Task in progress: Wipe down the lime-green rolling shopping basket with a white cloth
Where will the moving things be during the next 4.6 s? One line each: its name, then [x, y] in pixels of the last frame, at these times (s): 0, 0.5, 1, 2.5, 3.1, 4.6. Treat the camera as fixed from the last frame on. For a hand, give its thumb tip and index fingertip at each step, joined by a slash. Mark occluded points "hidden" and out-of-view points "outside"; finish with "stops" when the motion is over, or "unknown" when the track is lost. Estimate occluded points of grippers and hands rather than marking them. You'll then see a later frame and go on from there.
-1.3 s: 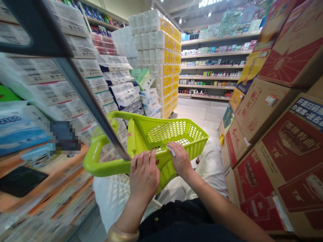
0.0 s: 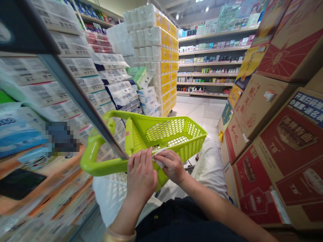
white cloth: [159, 159] [158, 160] [158, 160] [178, 153] [180, 152] [167, 151]
right hand: [160, 160]/[153, 158] [159, 161]/[151, 157] [160, 161]/[152, 158] [178, 153]/[173, 150] [181, 153]/[175, 149] [172, 153]/[162, 146]

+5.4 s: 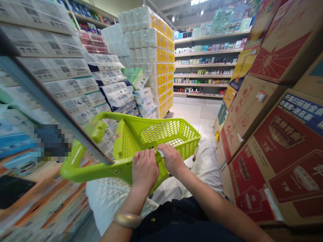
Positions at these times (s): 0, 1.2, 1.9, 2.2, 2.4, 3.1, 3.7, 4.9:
white cloth: [161, 153] [166, 152] [175, 150] [163, 155] [170, 152] [187, 149] [176, 156] [186, 152]
left hand: [153, 161]/[154, 153] [148, 165]/[151, 154] stops
right hand: [165, 154]/[155, 149] [171, 154]/[161, 149] [178, 152]/[168, 146] [169, 157]/[158, 151] [174, 155]/[164, 148] [190, 151]/[184, 144] [178, 156]/[170, 154] [189, 153]/[180, 149]

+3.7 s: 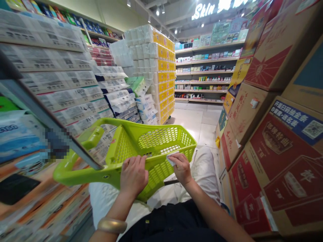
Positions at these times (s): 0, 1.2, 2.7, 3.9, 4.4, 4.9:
white cloth: [171, 160] [181, 156] [174, 159] [181, 155] [182, 156] [184, 157]
left hand: [142, 168]/[146, 158] [143, 169]/[147, 158] [143, 169]/[147, 158] [157, 165]/[161, 154] [155, 168]/[160, 155] [155, 168]/[160, 156]
right hand: [173, 160]/[165, 158] [184, 158]/[175, 154] [178, 159]/[170, 156] [184, 157]/[176, 153] [187, 159]/[178, 154] [189, 160]/[180, 155]

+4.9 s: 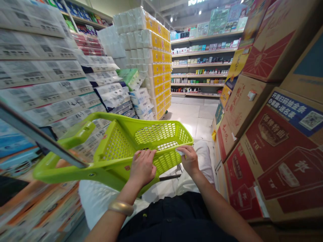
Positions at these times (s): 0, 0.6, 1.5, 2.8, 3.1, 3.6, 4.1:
white cloth: [180, 152] [178, 154] [172, 158] [176, 158] [184, 155] [184, 150] [175, 155]
right hand: [185, 155]/[176, 150] [182, 156]/[173, 152] [177, 159]/[168, 154] [180, 161]/[171, 156] [185, 157]/[178, 153] [186, 152]/[181, 146] [178, 156]/[169, 150]

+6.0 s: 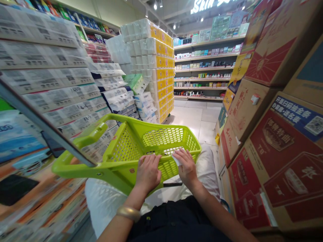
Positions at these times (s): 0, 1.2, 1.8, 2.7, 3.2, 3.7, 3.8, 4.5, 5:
lime-green rolling shopping basket: [145, 149] [145, 150] [145, 149] [145, 149] [146, 149] [149, 142] [150, 141] [155, 137] [158, 138]
white cloth: [176, 160] [176, 159] [184, 155] [183, 155] [194, 151] [193, 152] [191, 153] [177, 161] [184, 159]
left hand: [156, 169]/[162, 157] [156, 169]/[161, 157] [156, 169]/[161, 157] [156, 169]/[161, 157] [156, 168]/[161, 157] [153, 160]/[159, 151] [152, 158]/[158, 149] [167, 168]/[171, 151] [166, 168]/[165, 153]
right hand: [183, 163]/[173, 154] [182, 163]/[172, 155] [188, 159]/[180, 152] [187, 159]/[179, 151] [198, 156]/[191, 148] [196, 156]/[189, 150] [196, 157]/[188, 150] [182, 167]/[172, 157] [189, 163]/[179, 155]

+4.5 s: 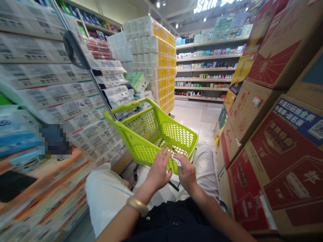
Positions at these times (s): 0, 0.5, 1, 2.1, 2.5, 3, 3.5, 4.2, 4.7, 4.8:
lime-green rolling shopping basket: [155, 136] [159, 138] [162, 137] [157, 138] [154, 140] [150, 140] stops
white cloth: [177, 161] [184, 159] [184, 157] [183, 158] [179, 161] [175, 164] [170, 166] [181, 157] [176, 161] [175, 161]
left hand: [167, 168]/[171, 151] [166, 167]/[165, 153] [162, 166]/[163, 156] [162, 174]/[163, 167] [158, 175]/[159, 172] [155, 175]/[156, 173] stops
right hand: [181, 168]/[172, 157] [189, 164]/[179, 155] [189, 162]/[179, 154] [187, 164]/[178, 155] [185, 164]/[175, 156] [181, 166]/[170, 160] [177, 168]/[166, 163] [184, 161]/[175, 153] [180, 164]/[171, 158] [178, 165]/[169, 159]

